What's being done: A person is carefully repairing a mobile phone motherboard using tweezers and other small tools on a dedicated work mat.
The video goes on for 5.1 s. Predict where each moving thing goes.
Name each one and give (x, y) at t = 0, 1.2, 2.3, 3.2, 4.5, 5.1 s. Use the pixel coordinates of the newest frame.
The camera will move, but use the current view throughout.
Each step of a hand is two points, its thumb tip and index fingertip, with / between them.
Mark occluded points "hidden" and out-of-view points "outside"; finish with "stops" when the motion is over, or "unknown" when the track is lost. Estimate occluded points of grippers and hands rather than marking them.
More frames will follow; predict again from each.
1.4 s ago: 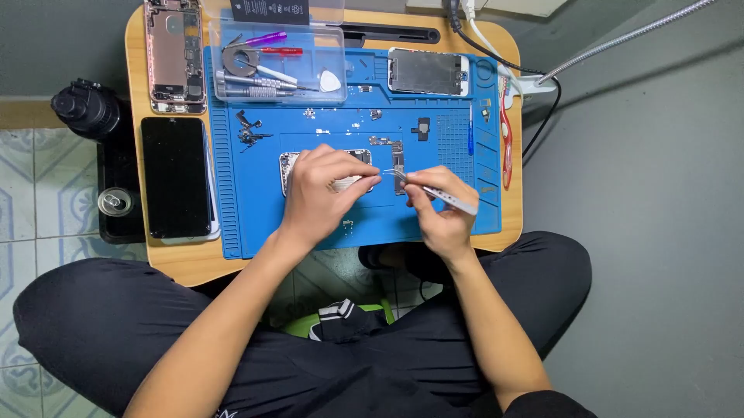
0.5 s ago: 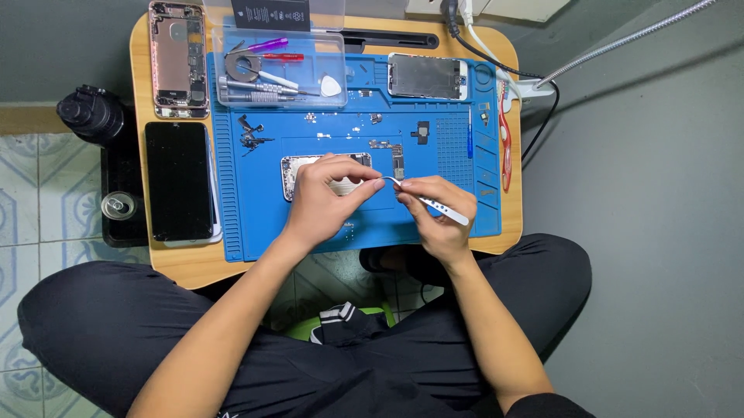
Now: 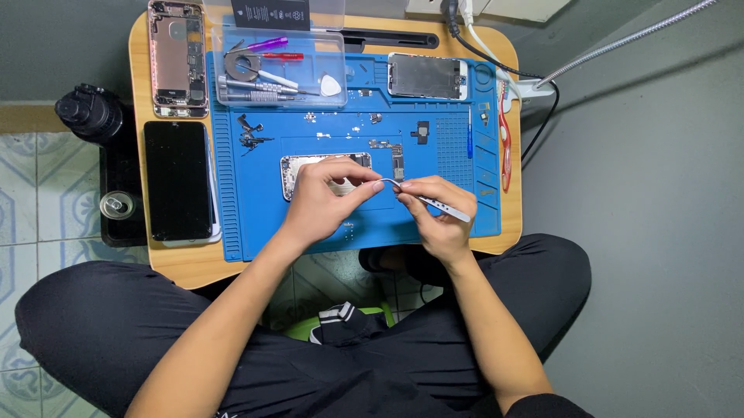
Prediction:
silver tweezers: (432, 202) (434, 192) (402, 198) (402, 197) (399, 207) (400, 204)
left hand: (375, 185)/(381, 179) (373, 194)/(379, 189) (348, 191)/(354, 193) stops
right hand: (393, 190)/(398, 193) (406, 189)/(404, 187) (385, 196)/(377, 193) stops

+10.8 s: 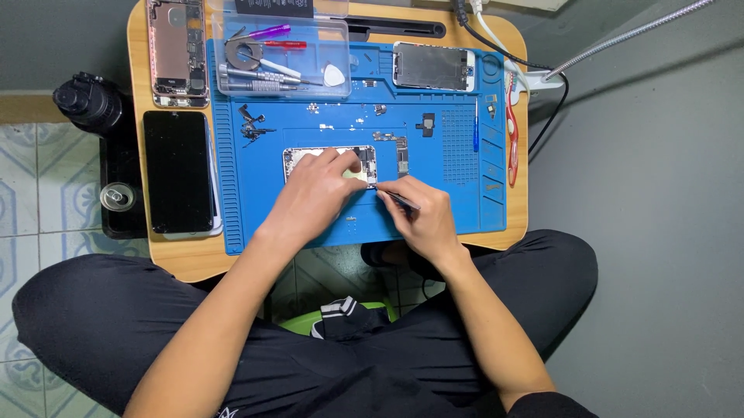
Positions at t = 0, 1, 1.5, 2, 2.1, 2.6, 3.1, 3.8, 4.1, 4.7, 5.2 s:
silver tweezers: (399, 199) (406, 191) (408, 191) (407, 190) (407, 190) (407, 190) (406, 191) (411, 188) (412, 189) (410, 188) (486, 146)
right hand: (383, 190)/(375, 191) (389, 190)/(380, 187) (389, 189)/(380, 187) (389, 189)/(380, 187) (388, 189)/(380, 187) (388, 190)/(380, 186) (388, 190)/(379, 186) (391, 188)/(381, 184) (391, 187)/(382, 184) (387, 186)/(381, 185) (481, 145)/(497, 107)

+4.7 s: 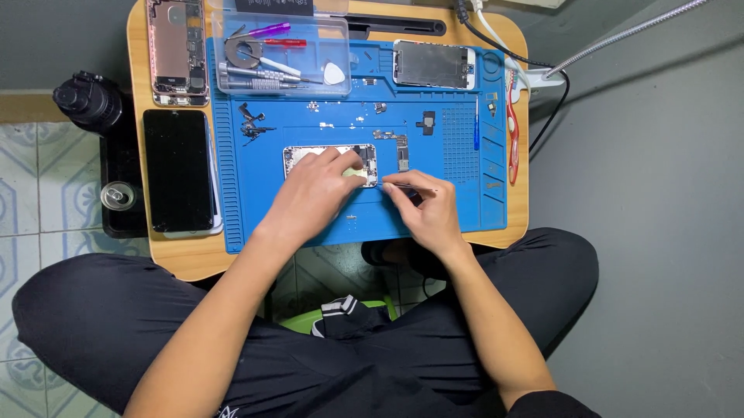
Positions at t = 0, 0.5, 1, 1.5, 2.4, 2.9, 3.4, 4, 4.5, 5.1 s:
silver tweezers: (410, 187) (492, 144) (477, 149) (494, 148) (491, 130) (481, 137) stops
small blue screwdriver: (477, 130) (477, 130) (477, 130) (477, 130) (477, 130) (491, 124) (488, 128) (496, 116) hidden hidden
right hand: (388, 185)/(382, 184) (482, 144)/(499, 107) (472, 154)/(473, 147) (480, 139)/(478, 135) (477, 122)/(477, 117) (489, 126)/(490, 124) (483, 140)/(491, 136) (486, 130)/(470, 127) (476, 129)/(472, 121) (476, 127)/(472, 117)

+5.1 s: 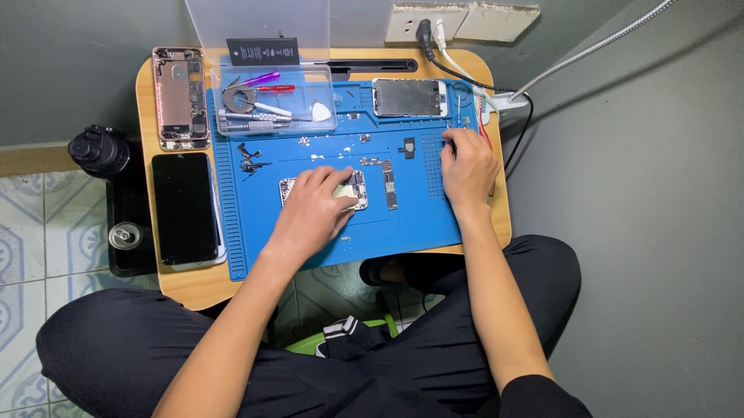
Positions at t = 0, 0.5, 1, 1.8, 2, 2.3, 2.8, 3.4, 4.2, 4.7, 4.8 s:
small blue screwdriver: hidden (432, 168) (390, 190) (376, 203) (376, 203) (374, 204) (360, 195) (363, 199) (360, 201) stops
right hand: (450, 146)/(445, 137) (423, 164)/(416, 155) (381, 186)/(382, 185) (369, 201)/(368, 203) (367, 201)/(367, 203) (363, 203)/(366, 204) (362, 197)/(357, 185) (367, 196)/(357, 189) (363, 199)/(358, 195) stops

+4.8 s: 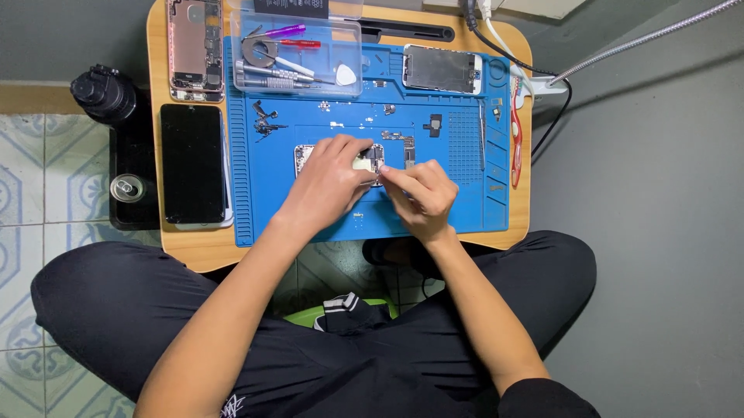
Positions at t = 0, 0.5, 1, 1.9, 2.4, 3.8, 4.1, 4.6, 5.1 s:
silver tweezers: (482, 136) (482, 136) (482, 136) (482, 136) (482, 136) (482, 136) (482, 136) (482, 136) (507, 116)
small blue screwdriver: (381, 174) (383, 174) (384, 177) (383, 178) (399, 171) (476, 130) (476, 131) (477, 122) (477, 122)
left hand: (367, 185)/(370, 180) (366, 185)/(370, 180) (365, 184)/(370, 177) (368, 182)/(371, 180) (367, 183)/(373, 177) (364, 183)/(376, 161) stops
right hand: (388, 172)/(381, 168) (385, 172)/(381, 168) (387, 172)/(381, 175) (386, 175)/(380, 180) (397, 165)/(397, 164) (477, 128)/(480, 132) (475, 129)/(478, 132) (486, 122)/(488, 126) (487, 129)/(490, 130)

